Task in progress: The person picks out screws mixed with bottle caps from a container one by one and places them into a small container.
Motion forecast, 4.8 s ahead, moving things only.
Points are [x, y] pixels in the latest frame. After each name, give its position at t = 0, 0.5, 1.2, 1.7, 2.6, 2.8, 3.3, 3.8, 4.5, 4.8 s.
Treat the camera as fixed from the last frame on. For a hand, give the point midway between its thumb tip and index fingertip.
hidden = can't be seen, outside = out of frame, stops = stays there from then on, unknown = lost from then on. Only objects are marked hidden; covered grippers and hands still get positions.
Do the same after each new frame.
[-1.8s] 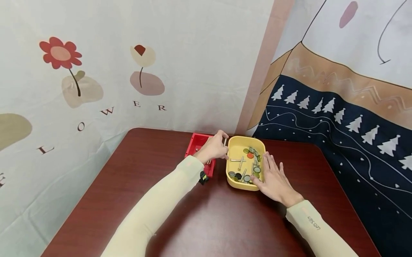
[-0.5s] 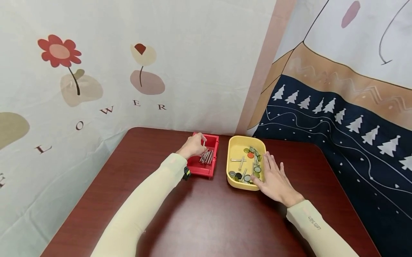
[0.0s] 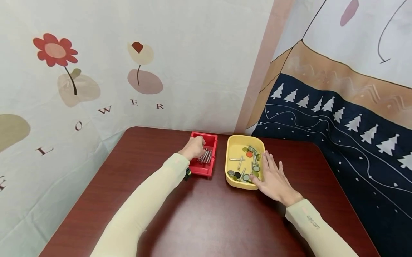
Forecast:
long silver screw: [241, 161] [241, 161] [241, 161] [241, 161] hidden hidden hidden hidden [230, 144] [223, 142]
left hand: [199, 148] [200, 145] [215, 141] [235, 147] [238, 158] [239, 158] [237, 160] [237, 160] [227, 148] [219, 145]

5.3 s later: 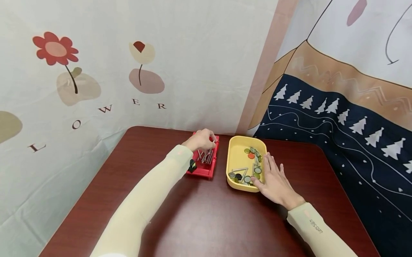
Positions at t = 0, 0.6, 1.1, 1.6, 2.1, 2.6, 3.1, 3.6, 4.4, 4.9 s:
long silver screw: [213, 141] [206, 147] hidden hidden hidden hidden hidden hidden hidden hidden
left hand: [209, 144] [203, 147] [200, 147] [202, 146] [205, 142] [214, 141] [236, 151] [242, 162] [243, 170] [242, 173]

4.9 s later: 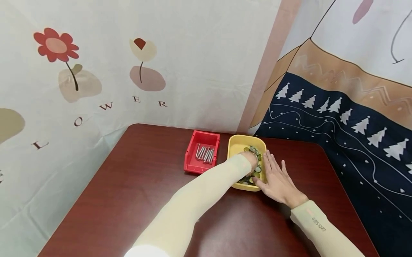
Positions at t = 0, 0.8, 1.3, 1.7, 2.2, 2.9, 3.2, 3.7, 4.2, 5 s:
long silver screw: hidden hidden hidden hidden [234, 147] [217, 143] [212, 144] [205, 146] hidden hidden
left hand: [243, 173] [242, 159] [243, 157] [242, 154] [231, 149] [213, 145] [208, 145] [200, 147] [198, 146] [214, 141]

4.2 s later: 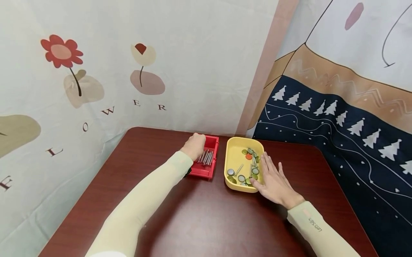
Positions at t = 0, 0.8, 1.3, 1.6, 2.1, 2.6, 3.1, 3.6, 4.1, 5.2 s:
long silver screw: [250, 171] [250, 171] [250, 171] [250, 171] hidden hidden hidden hidden hidden [228, 146]
left hand: [198, 148] [214, 143] [236, 151] [243, 161] [249, 166] [245, 164] [243, 162] [238, 162] [241, 158] [224, 148]

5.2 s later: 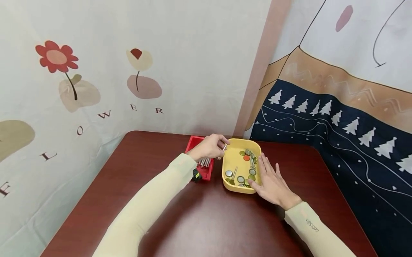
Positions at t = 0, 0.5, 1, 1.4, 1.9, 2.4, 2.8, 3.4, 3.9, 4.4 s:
long silver screw: [225, 148] [211, 145] [202, 146] [200, 149] hidden hidden hidden hidden hidden hidden
left hand: [221, 150] [208, 147] [199, 148] [196, 150] [198, 151] [199, 148] [204, 144] [227, 146] [238, 159] [236, 164]

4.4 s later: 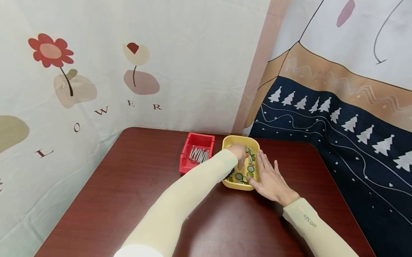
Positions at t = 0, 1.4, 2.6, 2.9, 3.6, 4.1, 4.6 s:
long silver screw: hidden hidden hidden [239, 153] [224, 151] [212, 150] [203, 148]
left hand: [236, 162] [234, 162] [236, 162] [236, 159] [224, 154] [209, 151] [199, 148]

